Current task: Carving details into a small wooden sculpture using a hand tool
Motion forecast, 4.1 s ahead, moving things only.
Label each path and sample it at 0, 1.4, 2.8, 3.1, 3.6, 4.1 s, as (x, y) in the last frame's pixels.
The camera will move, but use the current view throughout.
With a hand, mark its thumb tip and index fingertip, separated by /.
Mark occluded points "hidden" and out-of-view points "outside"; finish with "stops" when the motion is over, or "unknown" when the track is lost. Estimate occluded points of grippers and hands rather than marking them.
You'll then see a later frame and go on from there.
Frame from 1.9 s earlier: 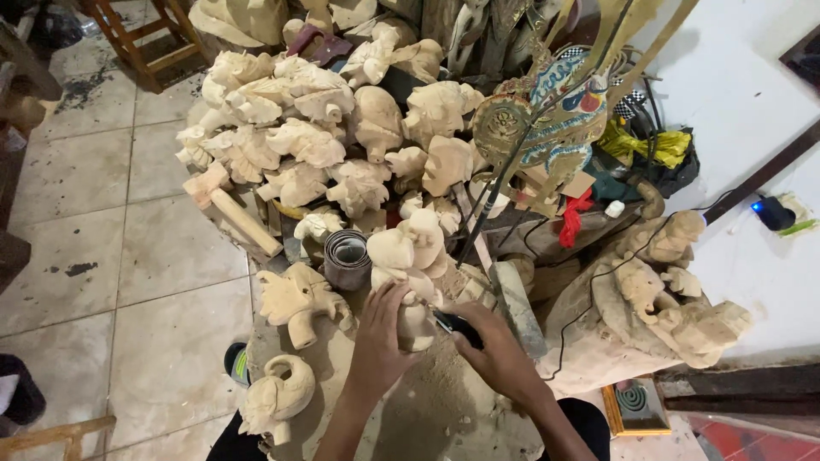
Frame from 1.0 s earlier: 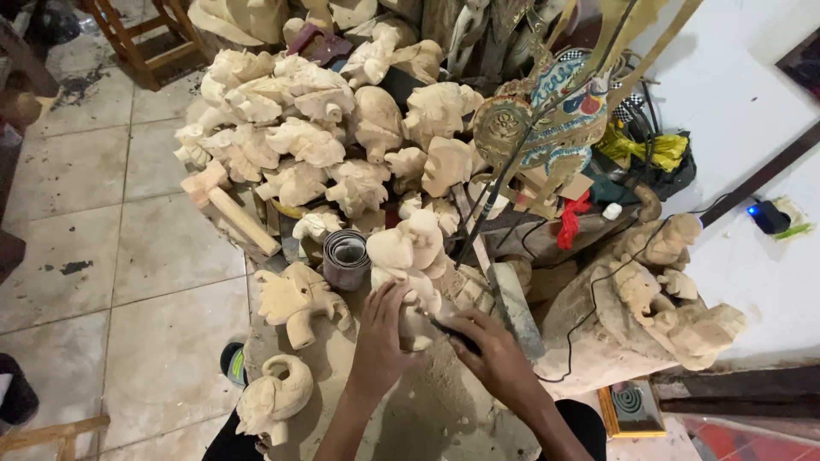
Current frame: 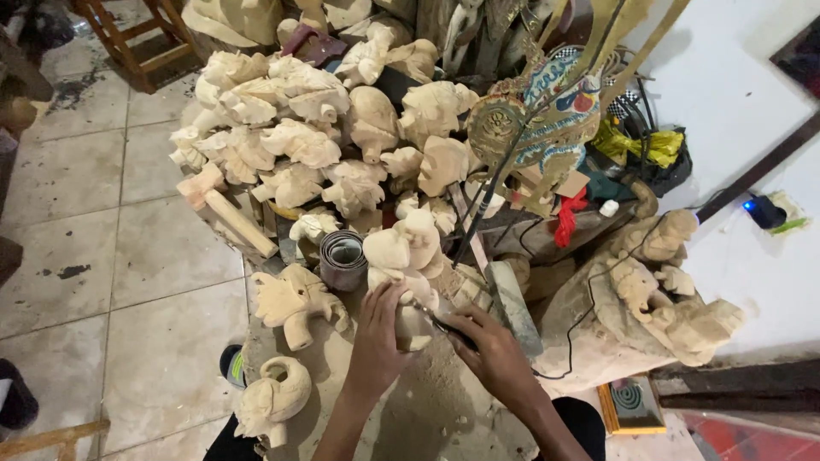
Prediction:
left hand: (438, 346)/(404, 286) (419, 342)/(410, 286) (415, 338)/(392, 286) (414, 338)/(390, 285) (410, 335)/(389, 285) (411, 332)/(392, 283)
right hand: (447, 336)/(439, 316) (447, 338)/(436, 316) (426, 336)/(420, 317) stops

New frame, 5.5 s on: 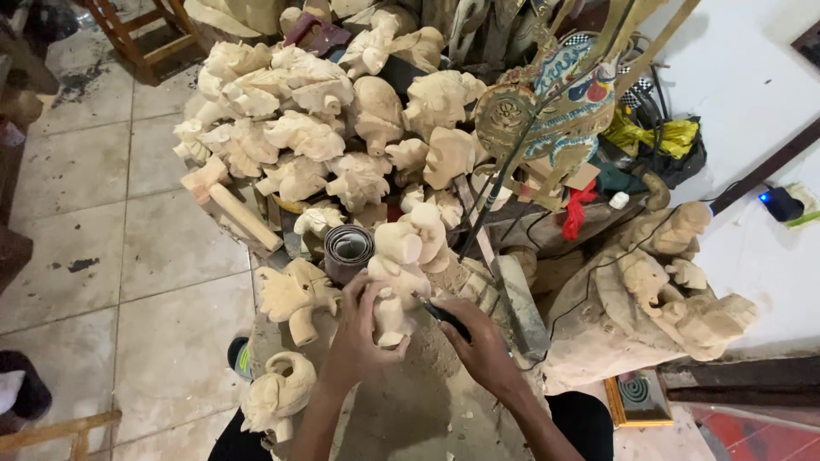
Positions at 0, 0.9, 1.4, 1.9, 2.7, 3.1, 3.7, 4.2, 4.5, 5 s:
black corded rotary carving tool: (448, 319) (431, 333) (429, 334) (428, 334) (428, 333) (426, 336) (427, 338) (438, 307) stops
right hand: (440, 325)/(431, 301) (421, 334)/(417, 314) (417, 333)/(412, 311) (420, 333)/(415, 310) (418, 332)/(414, 310) (417, 336)/(412, 313) (424, 338)/(408, 318) (428, 308)/(415, 296) (427, 308)/(414, 299) (430, 316)/(412, 307)

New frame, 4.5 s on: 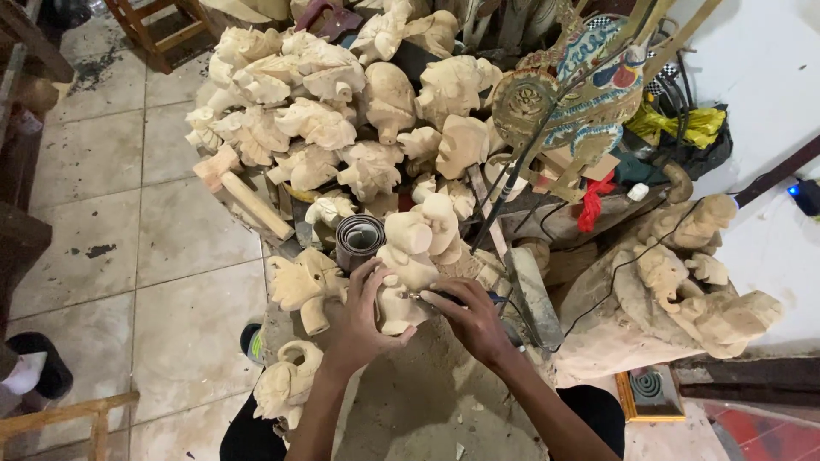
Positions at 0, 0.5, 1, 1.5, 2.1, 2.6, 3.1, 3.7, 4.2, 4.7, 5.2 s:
black corded rotary carving tool: (448, 298) (449, 300) (447, 305) (446, 311) (444, 313) (448, 308) (452, 315) (454, 302) stops
right hand: (439, 300)/(425, 291) (441, 308)/(423, 299) (441, 312)/(422, 306) (439, 322)/(418, 311) (437, 321)/(416, 314) (445, 315)/(422, 303) (453, 321)/(423, 311) (451, 311)/(428, 297) (450, 312)/(426, 298) (448, 312)/(428, 292) (446, 309)/(432, 289)

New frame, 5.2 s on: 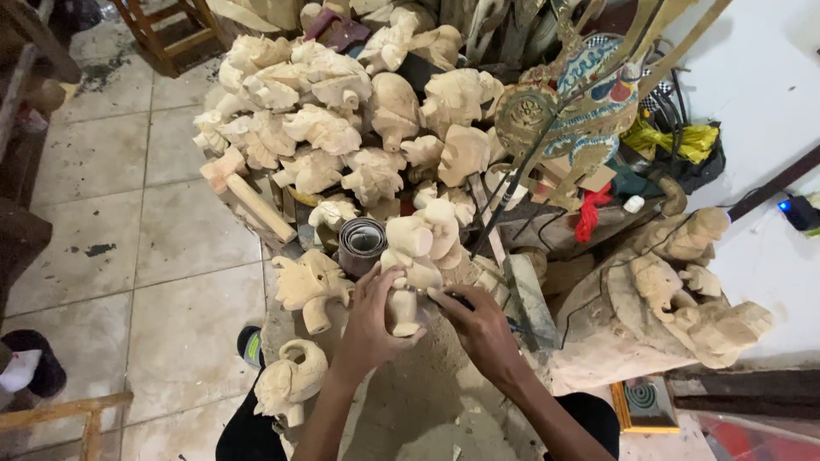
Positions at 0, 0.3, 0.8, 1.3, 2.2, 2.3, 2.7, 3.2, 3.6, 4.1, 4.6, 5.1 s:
black corded rotary carving tool: (459, 301) (457, 303) (456, 309) (450, 319) (446, 318) (443, 317) (437, 320) (443, 321) (445, 329) (448, 326) (450, 320) (453, 310)
right hand: (447, 311)/(433, 291) (441, 311)/(430, 292) (444, 316)/(429, 301) (441, 331)/(420, 314) (437, 324)/(426, 299) (436, 325)/(427, 300) (435, 327)/(427, 302) (436, 326)/(430, 302) (437, 331)/(430, 308) (440, 331)/(428, 313) (441, 327)/(424, 314) (444, 317)/(425, 307)

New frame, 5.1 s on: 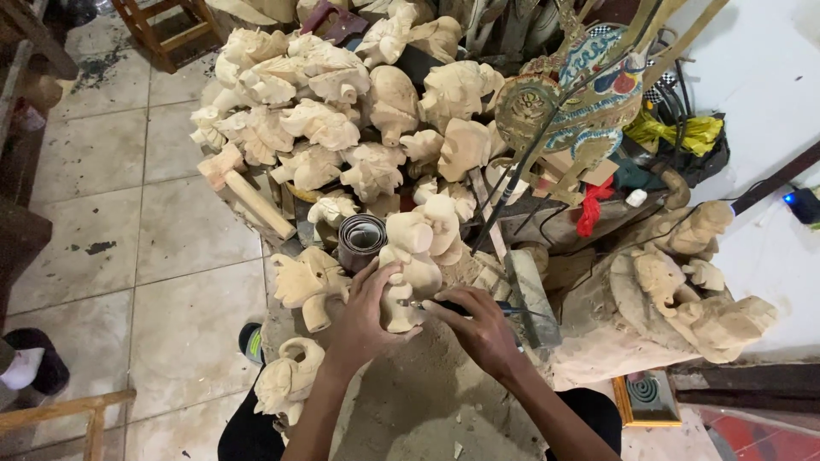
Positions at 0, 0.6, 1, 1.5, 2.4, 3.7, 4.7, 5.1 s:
small carved wooden puppet head: (404, 288) (403, 289) (409, 298) (423, 298) (425, 293) stops
black corded rotary carving tool: (454, 307) (451, 311) (462, 308) (470, 316) (469, 311) (470, 314) (465, 315) (463, 317)
left hand: (425, 334)/(401, 269) (421, 326)/(400, 267) (430, 336)/(406, 277) (441, 336)/(421, 271) stops
right hand: (444, 315)/(426, 305) (443, 317)/(426, 305) (456, 316)/(457, 294) (468, 321)/(457, 297) (469, 312)/(456, 297) (463, 319)/(453, 305) stops

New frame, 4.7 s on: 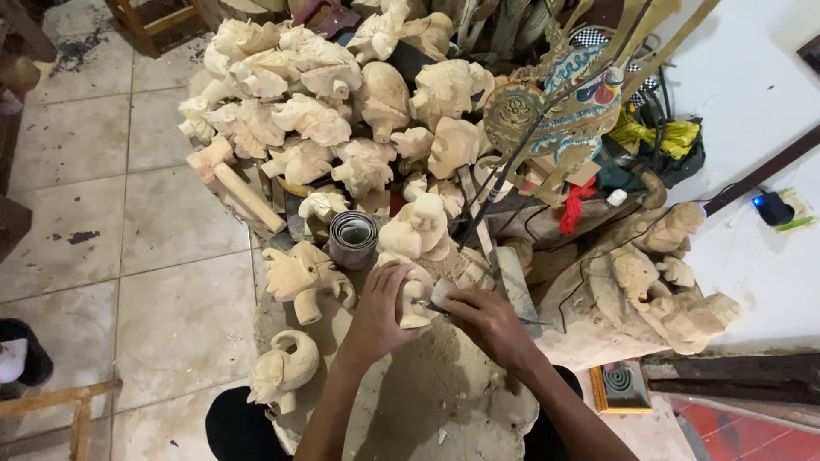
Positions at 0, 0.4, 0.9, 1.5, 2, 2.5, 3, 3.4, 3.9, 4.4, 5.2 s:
right hand: (450, 317)/(440, 303) (449, 319)/(437, 303) (447, 312)/(436, 296) (447, 308)/(436, 289) (441, 314)/(435, 297) (435, 319)/(431, 294) (434, 317)/(433, 298) (430, 317)/(424, 298) (429, 315)/(424, 296) (426, 315)/(423, 294) (432, 319)/(432, 296)

